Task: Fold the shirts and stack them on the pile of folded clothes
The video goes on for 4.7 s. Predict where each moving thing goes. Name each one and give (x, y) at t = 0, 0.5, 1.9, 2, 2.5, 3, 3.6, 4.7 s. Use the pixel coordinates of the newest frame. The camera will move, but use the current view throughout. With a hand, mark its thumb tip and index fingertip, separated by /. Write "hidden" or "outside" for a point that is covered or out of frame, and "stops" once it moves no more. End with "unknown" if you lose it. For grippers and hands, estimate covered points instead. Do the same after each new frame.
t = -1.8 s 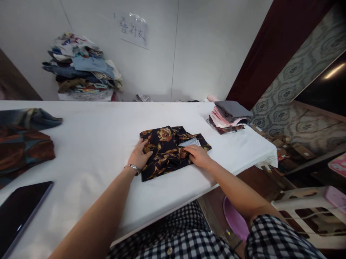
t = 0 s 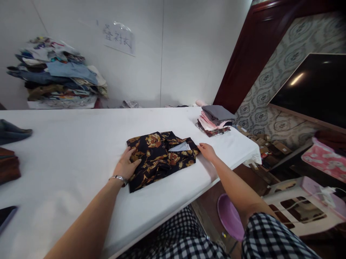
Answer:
left hand: (139, 158)/(136, 148) (139, 159)/(136, 149) (140, 158)/(137, 149) (140, 158)/(137, 149) (140, 158)/(137, 149) (140, 158)/(136, 149) (139, 159)/(136, 149) (155, 141)/(151, 133)
right hand: (198, 146)/(198, 146) (192, 142)/(192, 144) (192, 155)/(189, 155) (192, 152)/(189, 152) (193, 157)/(185, 152) (177, 171)/(172, 163) (184, 157)/(181, 151) (174, 172)/(173, 172)

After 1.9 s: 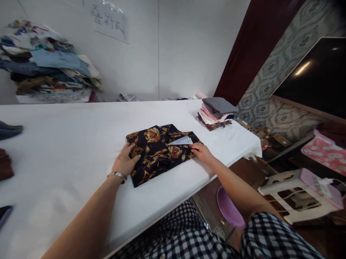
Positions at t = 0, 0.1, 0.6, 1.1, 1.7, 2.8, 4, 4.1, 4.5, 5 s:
black and gold floral shirt: (159, 153) (160, 153) (160, 153) (160, 153) (161, 153) (163, 152) (149, 104) (150, 121) (152, 160) (155, 161)
left hand: (139, 154)/(135, 144) (138, 154)/(135, 144) (139, 154)/(135, 145) (139, 154)/(135, 144) (138, 154)/(135, 145) (153, 136)/(149, 128) (127, 103)/(114, 83) (126, 134)/(116, 113) (130, 184)/(123, 162) (149, 144)/(142, 142)
right hand: (192, 150)/(189, 150) (193, 147)/(189, 147) (193, 152)/(186, 146) (177, 166)/(172, 159) (184, 152)/(181, 146) (174, 168)/(173, 168) (174, 121)/(171, 118) (174, 135)/(169, 133) (178, 167)/(172, 161) (173, 144)/(174, 138)

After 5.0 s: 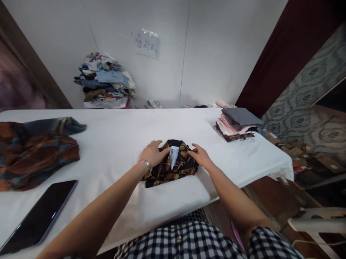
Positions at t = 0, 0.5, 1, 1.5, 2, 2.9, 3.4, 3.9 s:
left hand: (168, 149)/(163, 146) (150, 145)/(149, 148) (150, 143)/(150, 146) (154, 150)/(150, 148) (155, 160)/(150, 152) (159, 157)/(159, 152) (154, 165)/(151, 165) (158, 167)/(156, 166)
right hand: (189, 151)/(190, 145) (190, 151)/(190, 146) (188, 149)/(186, 144) (186, 152)/(186, 147) (189, 154)/(188, 147) (173, 165)/(172, 153) (174, 164)/(173, 154) (193, 171)/(188, 173)

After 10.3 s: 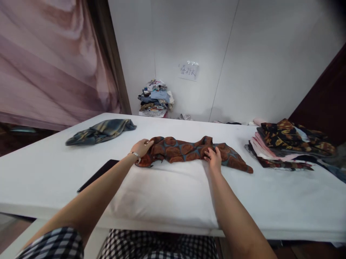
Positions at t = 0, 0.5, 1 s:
brown and teal patterned shirt: (189, 151) (188, 152) (180, 149)
left hand: (154, 141)/(151, 143) (154, 149)/(155, 149) (145, 133)/(156, 136)
right hand: (210, 149)/(214, 146) (188, 160)/(189, 149) (201, 133)/(198, 133)

